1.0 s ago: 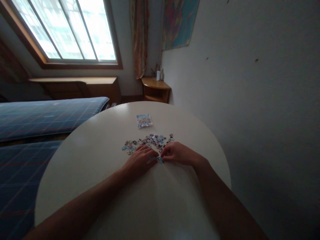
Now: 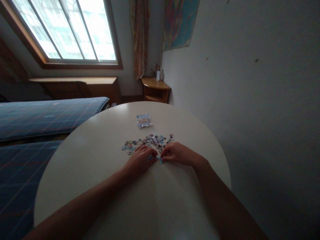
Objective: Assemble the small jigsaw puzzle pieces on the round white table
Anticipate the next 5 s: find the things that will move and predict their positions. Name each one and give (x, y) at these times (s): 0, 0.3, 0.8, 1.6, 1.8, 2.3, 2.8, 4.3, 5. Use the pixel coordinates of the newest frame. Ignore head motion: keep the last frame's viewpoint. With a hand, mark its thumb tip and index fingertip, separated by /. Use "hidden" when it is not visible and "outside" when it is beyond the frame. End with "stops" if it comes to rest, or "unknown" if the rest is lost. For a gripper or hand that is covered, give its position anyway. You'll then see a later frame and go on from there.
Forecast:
left hand: (154, 158)/(156, 157) (153, 160)/(155, 159) (149, 158)/(151, 156) (140, 149)/(143, 145) (135, 147)/(138, 142) (129, 143)/(130, 144) (133, 147)/(133, 147) (147, 158)/(149, 154) (146, 158)/(148, 157)
right hand: (163, 160)/(161, 159) (165, 157)/(163, 157) (167, 146)/(166, 145) (163, 137)/(161, 136) (162, 136)/(162, 137) (161, 134)/(160, 134) (153, 143)/(151, 136) (156, 147)/(153, 147) (157, 150)/(154, 151)

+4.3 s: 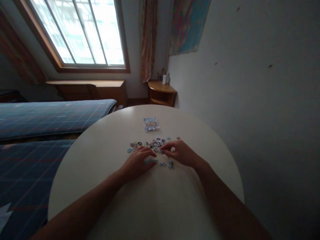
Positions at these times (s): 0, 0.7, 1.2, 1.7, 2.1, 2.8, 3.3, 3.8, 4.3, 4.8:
light blue jigsaw piece: (156, 162) (156, 162) (154, 162) (152, 161) (152, 162) (150, 163) stops
left hand: (154, 162)/(156, 158) (153, 161)/(154, 161) (155, 162)/(156, 160) (147, 156)/(150, 156) (145, 159)/(147, 161) (143, 164)/(143, 161) (143, 166)/(142, 162) (144, 165)/(144, 163) stops
right hand: (163, 152)/(160, 152) (164, 155)/(161, 156) (161, 157)/(159, 159) (155, 161)/(154, 158) (156, 163)/(155, 162) (153, 164)/(151, 159) (151, 165)/(150, 162) stops

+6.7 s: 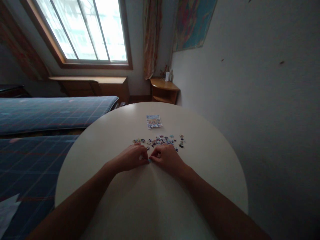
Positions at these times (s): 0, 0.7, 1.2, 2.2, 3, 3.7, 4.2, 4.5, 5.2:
light blue jigsaw piece: (150, 159) (150, 161) (152, 160) (155, 156) (153, 155) (155, 170) stops
blue patterned jigsaw piece: hidden hidden hidden hidden hidden (134, 146) (135, 146) (144, 143) (160, 157)
left hand: (147, 162)/(146, 160) (147, 162)/(146, 160) (147, 162)/(145, 161) (147, 161)/(145, 159) (152, 155)/(150, 156) (133, 147)/(132, 147) (134, 147)/(133, 146) (144, 144)/(143, 144) (157, 159)/(157, 154)
right hand: (151, 157)/(151, 158) (154, 162)/(152, 160) (156, 160)/(151, 157) (157, 154)/(153, 154) (155, 158)/(154, 155) (160, 159)/(157, 158) (159, 155)/(157, 154) (156, 152)/(154, 148) (164, 156)/(161, 157)

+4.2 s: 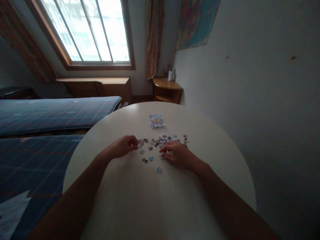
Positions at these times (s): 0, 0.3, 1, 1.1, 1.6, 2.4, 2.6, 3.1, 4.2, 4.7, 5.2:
blue patterned jigsaw piece: (138, 145) (148, 143) (164, 157) (166, 156) (166, 156) (169, 158) (168, 157) (168, 157) (168, 155) hidden hidden
left hand: (137, 146)/(137, 146) (148, 144)/(147, 144) (161, 159)/(161, 154) (163, 163)/(165, 156) (162, 159)/(165, 159) (161, 162)/(168, 158) (161, 162)/(167, 158) (161, 161)/(168, 158) (161, 160)/(166, 159) (167, 162)/(170, 159) (168, 163)/(172, 158)
right hand: (163, 155)/(161, 154) (159, 152)/(157, 148) (167, 156)/(164, 157) (170, 156)/(167, 157) (173, 158)/(169, 159) (171, 156)/(168, 155) (170, 160)/(169, 156) (171, 159)/(168, 156) (174, 156)/(171, 155) (173, 159)/(172, 159) (173, 159)/(171, 155)

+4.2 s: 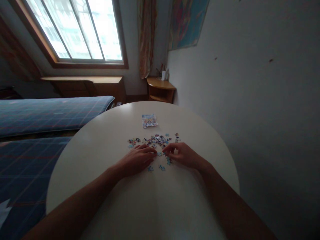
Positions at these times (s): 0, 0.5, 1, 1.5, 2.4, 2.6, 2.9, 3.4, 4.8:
blue patterned jigsaw piece: (160, 154) hidden hidden hidden hidden hidden hidden (160, 161) (161, 161)
left hand: (153, 159)/(158, 157) (159, 161)/(162, 157) (160, 162)/(164, 156) (161, 163)/(164, 163) (161, 162)/(163, 160) (160, 162)/(161, 159) (160, 161)/(161, 159) (160, 159)/(162, 157) (160, 159)/(159, 160)
right hand: (166, 154)/(163, 153) (165, 157)/(164, 157) (164, 158)/(163, 153) (170, 161)/(168, 155) (169, 164)/(168, 160) stops

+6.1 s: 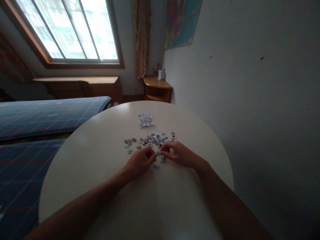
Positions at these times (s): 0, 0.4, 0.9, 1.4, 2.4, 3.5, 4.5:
blue patterned jigsaw piece: (158, 154) (159, 158) (158, 159) (157, 160) (159, 161) (160, 161) hidden
left hand: (155, 155)/(154, 159) (154, 158)/(156, 157) (153, 158)/(156, 157) (152, 161)/(156, 159) (157, 161)/(159, 157) (156, 160)/(157, 156) (158, 168)/(162, 165)
right hand: (161, 154)/(162, 155) (162, 157)/(161, 158) (163, 161)/(162, 158) (166, 159)/(164, 155) (167, 159)/(165, 155) (164, 162)/(163, 156) (164, 162)/(162, 157)

